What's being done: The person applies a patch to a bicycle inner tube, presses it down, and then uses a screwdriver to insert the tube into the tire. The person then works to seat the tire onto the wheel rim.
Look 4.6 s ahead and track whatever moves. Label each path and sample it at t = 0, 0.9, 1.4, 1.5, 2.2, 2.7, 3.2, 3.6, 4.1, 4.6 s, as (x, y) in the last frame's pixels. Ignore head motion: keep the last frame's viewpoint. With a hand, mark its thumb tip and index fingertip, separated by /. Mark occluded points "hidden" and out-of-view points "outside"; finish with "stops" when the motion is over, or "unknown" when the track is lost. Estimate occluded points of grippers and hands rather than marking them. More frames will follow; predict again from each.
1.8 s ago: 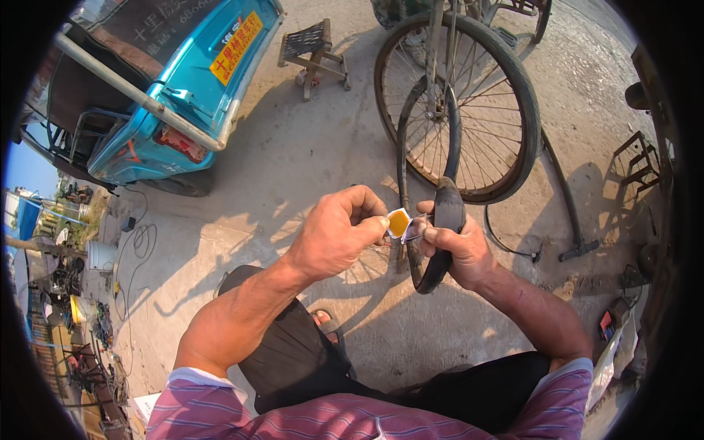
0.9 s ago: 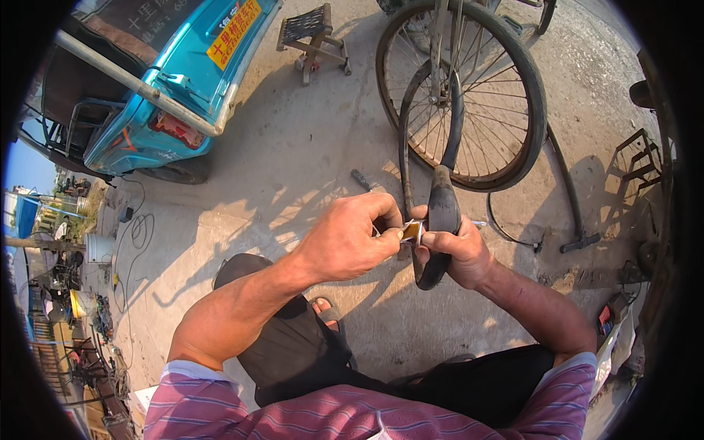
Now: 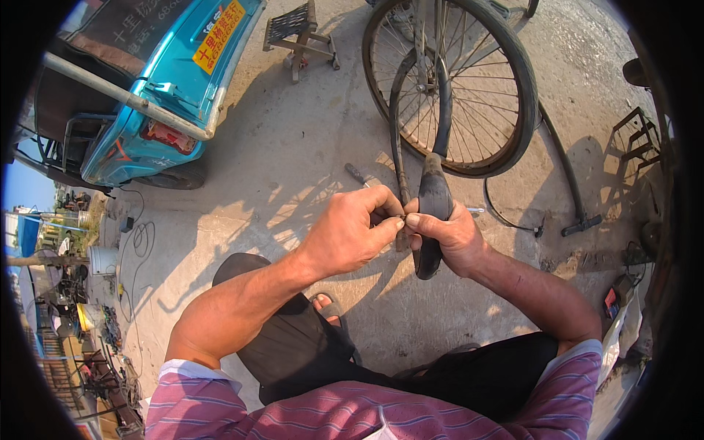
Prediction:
black bicycle inner tube: (433, 185) (433, 185) (437, 182) (436, 183) (427, 186) (413, 199) (415, 191) (415, 196) (421, 197) (411, 193)
small orange tire patch: (404, 220) (400, 225) (402, 214) (402, 213) (379, 181) (398, 198) (405, 207) (395, 198) hidden hidden
left hand: (399, 223)/(395, 217) (401, 211)/(393, 218) (397, 212)/(388, 218) (395, 212)/(384, 219) (379, 177)/(372, 181) (401, 208)/(394, 200) (404, 219)/(413, 188) (390, 190)/(397, 188) (427, 194)/(411, 214) (422, 178)/(409, 192)
right hand: (411, 218)/(403, 213) (411, 216)/(408, 225) (415, 206)/(412, 222) (416, 207)/(412, 222) (409, 229)/(403, 235) (388, 266)/(382, 270) (383, 254)/(385, 263) (385, 258)/(385, 264) (390, 271)/(388, 274) (382, 259)/(383, 256)

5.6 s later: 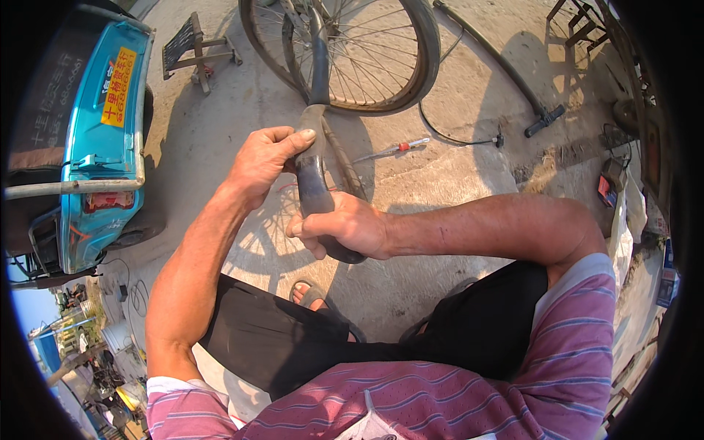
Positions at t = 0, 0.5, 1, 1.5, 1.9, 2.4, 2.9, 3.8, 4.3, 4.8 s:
black bicycle inner tube: (309, 154) (309, 154) (309, 154) (309, 154) (309, 154) (310, 156) (315, 153) (330, 161) (325, 153) (319, 152)
small orange tire patch: hidden hidden hidden hidden hidden hidden hidden hidden (284, 166) (331, 267)
left hand: (312, 131)/(310, 149) (312, 133)/(310, 147) (311, 131)/(308, 148) (309, 130)/(309, 148) (311, 131)/(309, 149) (312, 131)/(309, 151) (315, 131)/(316, 150) (334, 132)/(328, 156) (280, 158)/(283, 152) (324, 284)/(342, 250)
right hand: (295, 229)/(297, 239) (294, 226)/(296, 239) (296, 228)/(293, 236) (295, 230)/(296, 239) (294, 229)/(297, 240) (295, 231)/(300, 240) (306, 232)/(303, 236) (326, 214)/(321, 221) (321, 215)/(320, 222) (306, 220)/(310, 226)

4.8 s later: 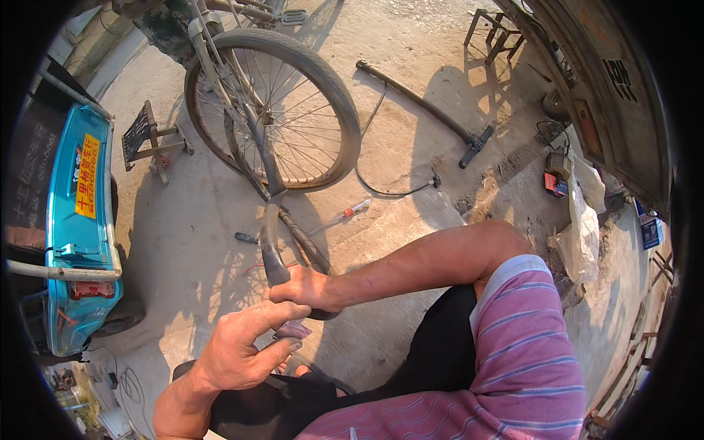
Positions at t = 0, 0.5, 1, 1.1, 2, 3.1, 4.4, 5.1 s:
small orange tire patch: (292, 330) (316, 322) (321, 323) (320, 324) (327, 330) (326, 321) (263, 277) (263, 272)
left hand: (290, 344)/(297, 315) (306, 328)/(312, 318) (307, 331)/(311, 324) (305, 331)/(309, 323) (320, 335)/(317, 328) (322, 328)/(314, 317) (250, 272)/(249, 270) (248, 267)/(258, 268)
right hand: (270, 297)/(274, 301) (280, 293)/(286, 303) (279, 297)/(278, 298) (282, 296)/(286, 291) (281, 297)/(286, 301) (293, 305)/(280, 298) (281, 270)/(277, 278) (273, 270)/(273, 274)

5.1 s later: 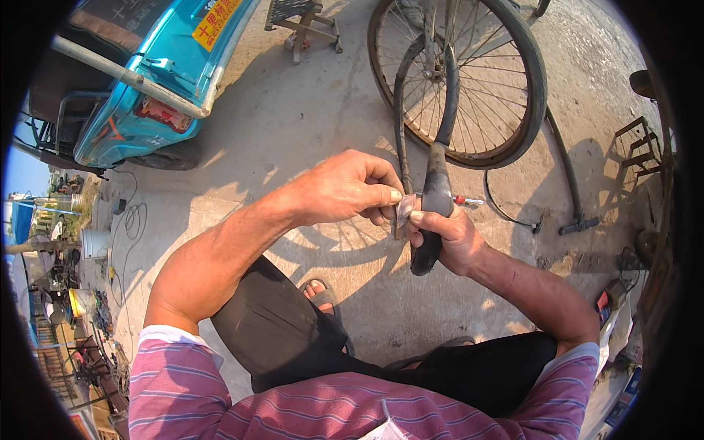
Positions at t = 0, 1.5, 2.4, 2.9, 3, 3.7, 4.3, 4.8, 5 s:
black bicycle inner tube: (437, 178) (436, 177) (434, 177) (415, 185) (411, 187) stops
small orange tire patch: (404, 209) (410, 200) (400, 169) (377, 208) stops
foil patch backing: hidden (413, 201) (398, 210) hidden hidden hidden hidden hidden hidden
left hand: (397, 195)/(399, 202) (400, 204)/(393, 201) (389, 158)/(387, 165) (364, 206)/(365, 207) (362, 209)/(364, 208) (362, 218)/(362, 213) (364, 219)/(364, 214) (365, 220)/(364, 215) (365, 212)/(363, 212)
right hand: (414, 213)/(407, 216) (412, 211)/(403, 197) (429, 202)/(420, 195) (408, 235)/(404, 209) (401, 242)/(397, 206) (391, 259)/(387, 201) stops

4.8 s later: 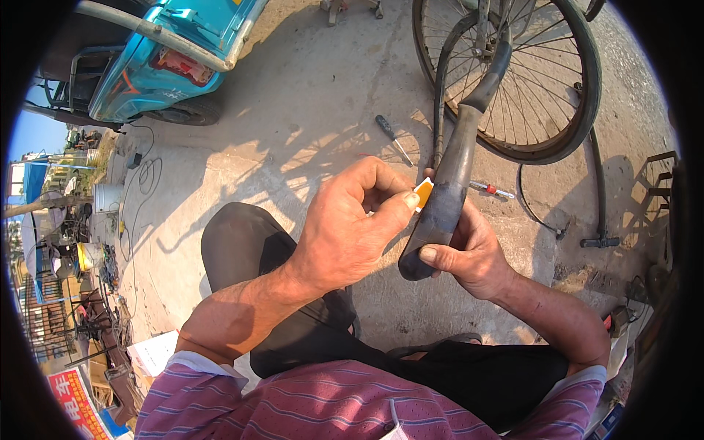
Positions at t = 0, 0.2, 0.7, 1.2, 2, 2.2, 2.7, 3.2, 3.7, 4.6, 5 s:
small orange tire patch: (422, 195) (421, 192) (420, 190) (420, 192) (427, 194) (428, 196) (429, 198) (395, 160) (412, 180) stops
left hand: (404, 202)/(403, 196) (406, 193)/(402, 192) (406, 190)/(402, 191) (405, 197)/(402, 192) (420, 212)/(416, 203) (422, 215)/(419, 204) (422, 214)/(420, 206) (376, 158)/(379, 162) (396, 177)/(398, 178) (397, 175)/(396, 176) (401, 180)/(398, 181)
right hand: (424, 251)/(426, 180) (425, 251)/(425, 180) (424, 251)/(424, 180) (422, 250)/(421, 182) (422, 241)/(418, 192) (418, 241)/(415, 196) (415, 239)/(414, 207) (425, 238)/(422, 186) stops

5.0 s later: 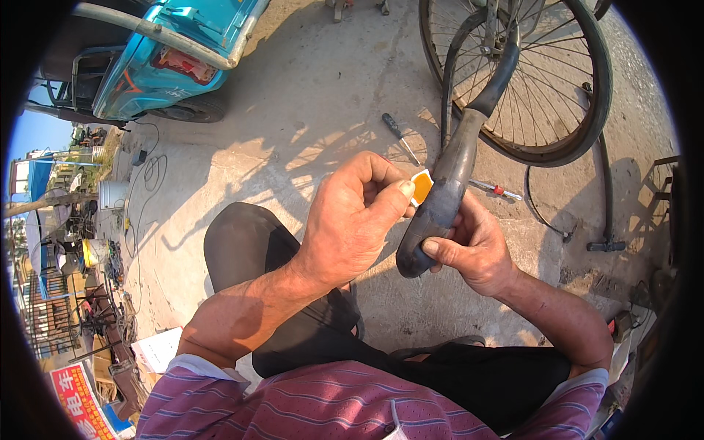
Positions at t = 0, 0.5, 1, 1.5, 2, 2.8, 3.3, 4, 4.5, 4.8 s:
black bicycle inner tube: (453, 170) (452, 171) (449, 167) (448, 169) (448, 170) (459, 171) (468, 167) (462, 161) (472, 156) (464, 155)
small orange tire patch: (420, 187) (427, 188) (440, 199) (443, 201) (436, 199) (442, 203) (448, 201) (444, 193) (456, 188) (446, 190)
left hand: (406, 185)/(404, 185) (415, 200)/(412, 194) (428, 215)/(431, 209) (431, 222)/(435, 211) (443, 190)/(433, 207) (445, 181)/(450, 206) (432, 163)/(449, 198) (459, 194)/(464, 184) (469, 192)/(470, 179) (464, 179)/(465, 176)
right hand: (430, 244)/(425, 186) (425, 242)/(423, 195) (424, 240)/(420, 194) (422, 241)/(419, 197) (428, 237)/(421, 203) (443, 212)/(431, 219) (452, 215)/(435, 207) (443, 209)/(429, 203) (455, 215)/(437, 198) (445, 226)/(428, 210)

